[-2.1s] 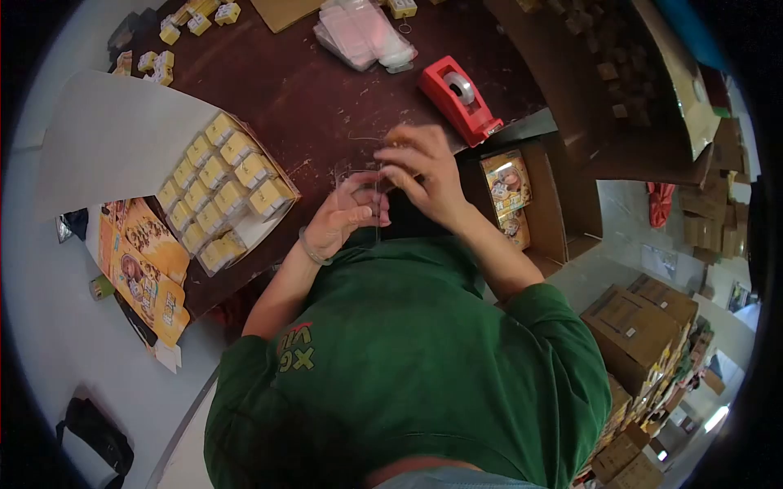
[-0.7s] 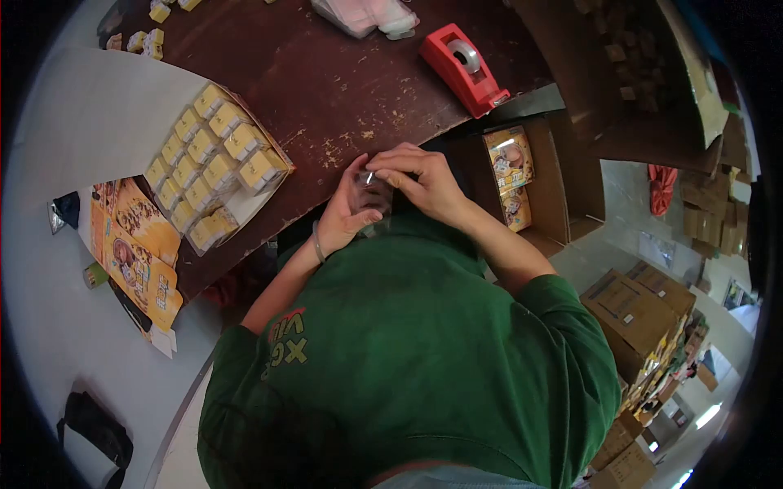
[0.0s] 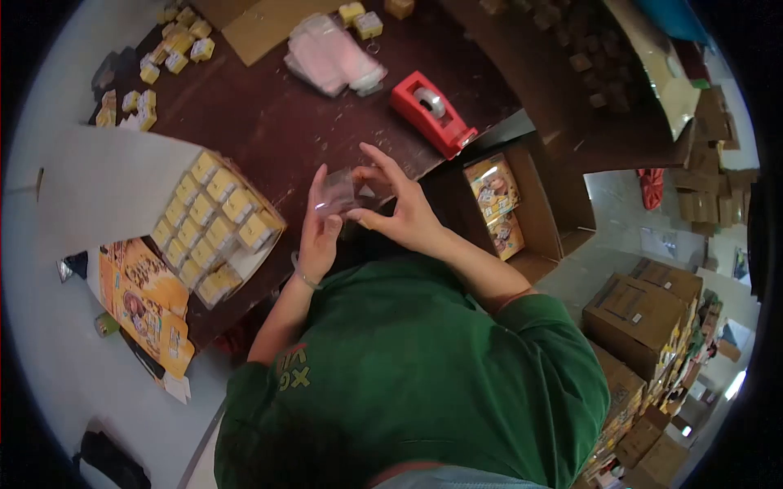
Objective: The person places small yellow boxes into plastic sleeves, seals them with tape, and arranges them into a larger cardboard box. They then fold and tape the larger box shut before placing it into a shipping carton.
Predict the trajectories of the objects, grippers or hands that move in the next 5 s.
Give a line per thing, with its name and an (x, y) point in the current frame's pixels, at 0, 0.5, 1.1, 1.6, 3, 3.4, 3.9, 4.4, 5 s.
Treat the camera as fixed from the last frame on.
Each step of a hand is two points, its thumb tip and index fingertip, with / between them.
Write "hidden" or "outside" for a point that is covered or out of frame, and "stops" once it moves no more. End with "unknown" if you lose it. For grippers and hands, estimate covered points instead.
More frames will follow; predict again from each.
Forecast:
clear plastic sleeve box: (339, 193) (347, 178) (351, 200) (358, 263) (340, 216) (351, 219) (321, 159) (323, 171) (319, 158)
small yellow printed box: hidden hidden (387, 58) (362, 208) (328, 214) (347, 229) (318, 158) (323, 172) (319, 159)
left hand: (339, 214)/(322, 165) (310, 168)/(330, 168) (316, 150)/(367, 159) (331, 209)/(371, 194) (290, 196)/(307, 168) (337, 218)/(351, 175) (330, 160)/(302, 145) (308, 172)/(302, 169) (307, 157)/(303, 163)
right hand: (357, 215)/(363, 146) (443, 1)/outside (410, 63)/(367, 53) (375, 192)/(353, 168) (381, 245)/(348, 228) (382, 239)/(359, 232) outside outside outside

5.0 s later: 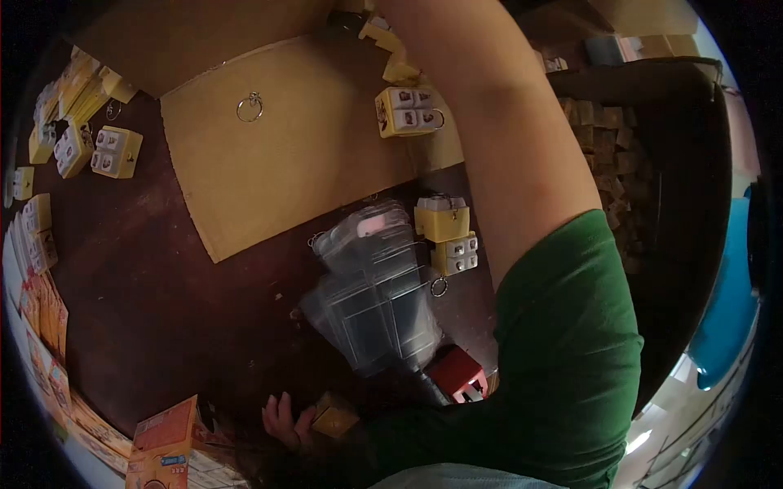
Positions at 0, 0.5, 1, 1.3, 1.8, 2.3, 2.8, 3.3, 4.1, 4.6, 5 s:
clear plastic sleeve box: (333, 416) (334, 416) (336, 415) (334, 414) (334, 415) (336, 409) (359, 413) (359, 415) (370, 429) (386, 455) (378, 453)
small yellow printed box: (333, 417) (334, 418) (336, 418) (335, 417) (333, 415) (336, 410) (360, 415) (359, 416) hidden hidden hidden
yellow keypad keychain toy: hidden hidden hidden hidden hidden (548, 286) (501, 333) (507, 323) (398, 483) (386, 454) (377, 453)
yellow keypad keychain toy: hidden hidden (422, 85) (422, 85) (438, 129) (461, 163) (461, 163) (461, 163) hidden hidden hidden
yellow keypad keychain toy: hidden hidden (368, 24) (381, 32) (439, 125) (439, 125) (439, 125) (439, 125) hidden hidden hidden
left hand: (317, 412)/(307, 408) (318, 412)/(304, 410) (321, 406)/(303, 405) (329, 410)/(308, 409) (343, 414)/(312, 411) (349, 415)/(310, 412) (363, 419)/(344, 412) (363, 419)/(345, 412) (372, 438)/(364, 419) (372, 443)/(373, 429) (375, 454)/(378, 431)
right hand: (349, 8)/outside (312, 7)/outside (296, 4)/outside (310, 5)/outside (464, 114)/(472, 84) (540, 309)/(548, 261) (481, 346)/(526, 326) (504, 335)/(514, 307) (396, 485)/(396, 481) (398, 474)/(397, 465) (391, 458)/(383, 447)

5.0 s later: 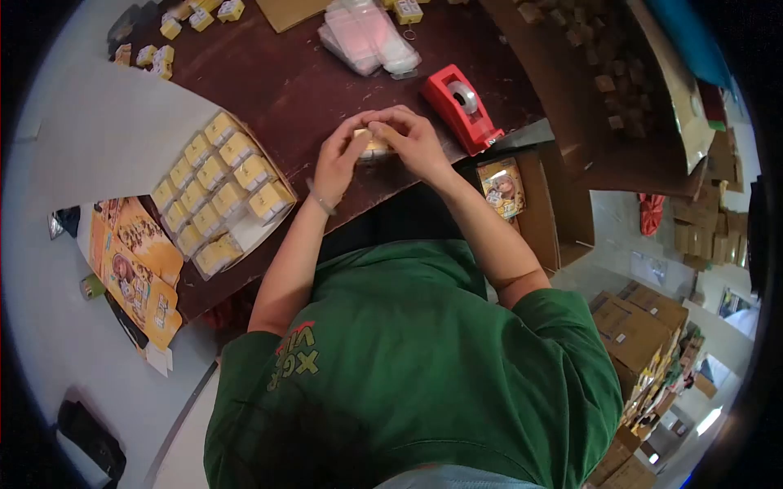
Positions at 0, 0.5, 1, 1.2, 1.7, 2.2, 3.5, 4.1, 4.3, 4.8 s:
clear plastic sleeve box: (373, 144) (372, 144) (375, 153) (373, 146) (392, 151) (457, 150) (458, 171) (458, 147) stops
small yellow printed box: hidden hidden hidden hidden hidden hidden (467, 167) (456, 147) stops
yellow keypad keychain toy: (372, 143) (369, 141) (374, 154) (372, 146) (395, 150) (461, 147) (448, 175) hidden hidden hidden
left hand: (368, 137)/(371, 117) (369, 137)/(376, 122) (383, 171)/(376, 134) (387, 164)/(364, 124) (405, 159)/(406, 119) (470, 149)/(475, 131) (428, 152)/(434, 133) (460, 149)/(470, 129) (458, 148)/(467, 130) (458, 149)/(460, 131)
right hand: (378, 128)/(371, 119) (377, 142)/(372, 120) (368, 140)/(381, 128) (366, 148)/(390, 124) (466, 145)/(469, 120) (495, 129)/(494, 130) (457, 187)/(477, 137) (501, 136)/(502, 131) (492, 151)/(487, 150) (471, 167)/(480, 153)

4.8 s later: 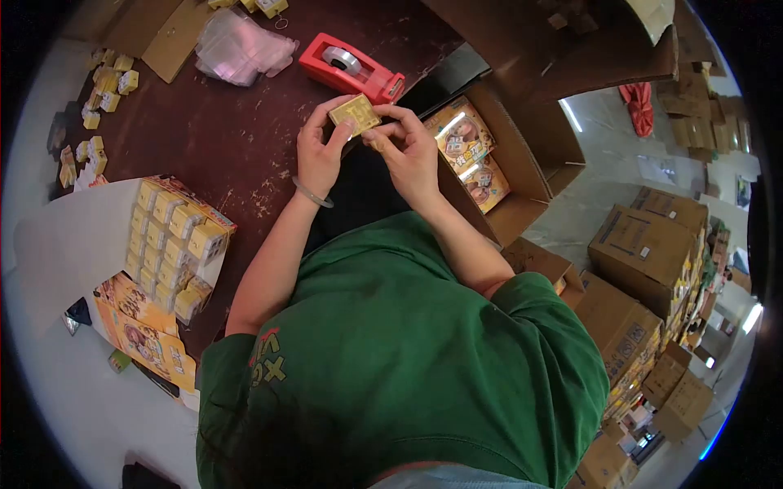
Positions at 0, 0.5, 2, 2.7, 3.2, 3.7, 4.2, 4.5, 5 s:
clear plastic sleeve box: (355, 119) (327, 164) (194, 283) stops
small yellow printed box: (355, 116) (346, 172) (201, 271) stops
yellow keypad keychain toy: hidden (312, 155) (188, 289) stops
clear plastic sleeve box: hidden hidden (249, 35) (277, 226) (302, 256) (310, 249) (320, 248) (327, 242) (345, 226)
left hand: (349, 119)/(348, 99) (292, 154)/(316, 149) (229, 215)/(215, 180) (290, 238)/(295, 194) (295, 230)/(312, 207) (312, 228)/(321, 215) (317, 215)/(329, 199) (335, 223)/(344, 203) (342, 224)/(339, 181)
right hand: (370, 132)/(377, 113) (343, 194)/(313, 165) (245, 39)/(254, 39) (278, 196)/(268, 186) (306, 238)/(298, 232) (293, 233)/(280, 221) (309, 236)/(299, 222) (325, 241)/(317, 225) (361, 224)/(348, 214)

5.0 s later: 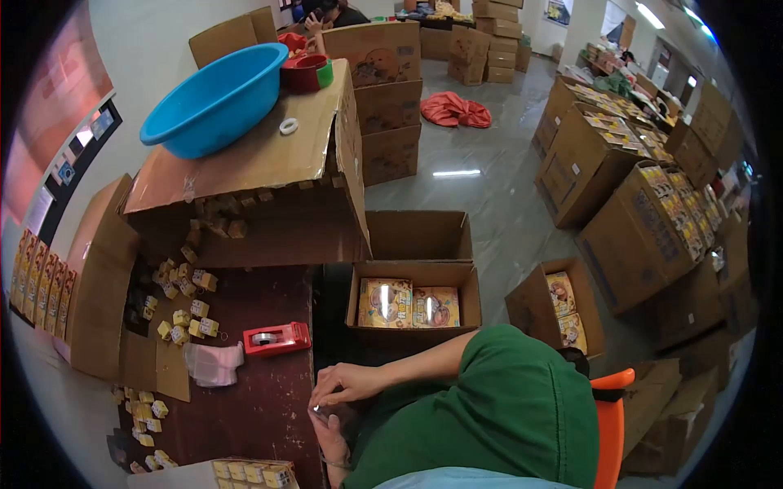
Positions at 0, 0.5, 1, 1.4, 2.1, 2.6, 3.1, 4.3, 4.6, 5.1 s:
clear plastic sleeve box: (330, 414) (307, 410) (292, 395) (292, 409) (278, 396) (316, 429) (280, 420) (286, 434) (307, 439) (277, 406)
small yellow printed box: hidden hidden hidden hidden (248, 325) (272, 407) (283, 405) (287, 428) (309, 442) (276, 407)
left hand: (331, 415)/(319, 397) (309, 408)/(293, 393) (295, 408)/(277, 392) (268, 421)/(277, 409) (256, 409)/(265, 397) (282, 418)/(279, 401) (247, 431)/(252, 414) (265, 436)/(269, 423) (301, 438)/(302, 414) (287, 409)/(264, 409)
right hand: (324, 406)/(317, 406) (308, 404)/(297, 400) (309, 406)/(277, 369) (230, 276)/(223, 262) (262, 333)/(241, 316) (292, 409)/(262, 407) (299, 408)/(270, 385) (317, 432)/(293, 427) (317, 429)/(308, 434) (202, 305)/(186, 306)

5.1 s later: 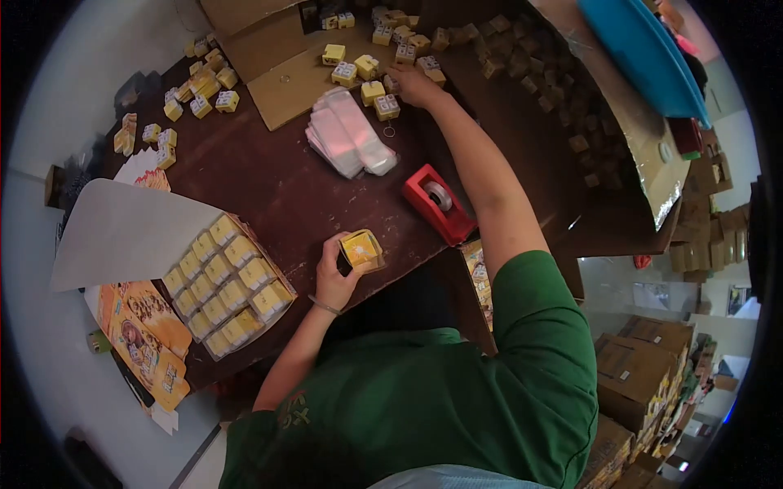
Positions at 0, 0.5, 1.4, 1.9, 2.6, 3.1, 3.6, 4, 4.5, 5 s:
clear plastic sleeve box: (362, 251) (359, 249) (367, 254) (360, 262) (359, 265) (366, 273) (366, 273) (368, 269) (404, 248) (437, 248)
small yellow printed box: (360, 249) (358, 248) (370, 263) hidden hidden hidden hidden hidden hidden hidden
yellow keypad keychain toy: (393, 82) (459, 160) (364, 250) (359, 256) (359, 261) (365, 270) (365, 270) (365, 265) (400, 245) (431, 246)
left hand: (367, 263)/(347, 236) (362, 260)/(344, 233) (363, 265)/(352, 234) (357, 253)/(360, 233) (356, 263)/(353, 234) (372, 288)/(364, 254) (378, 282)/(363, 253) (382, 282)/(359, 250) (410, 256)/(410, 220) (444, 256)/(446, 233)
right hand: (401, 85)/(386, 66) (446, 173)/(467, 144) (377, 256)/(374, 221) (383, 270)/(377, 253) (361, 260)/(357, 248) (366, 271)/(363, 262) (361, 265)/(365, 252) (362, 284)/(375, 250) (458, 248)/(462, 223) (478, 233)/(480, 230)

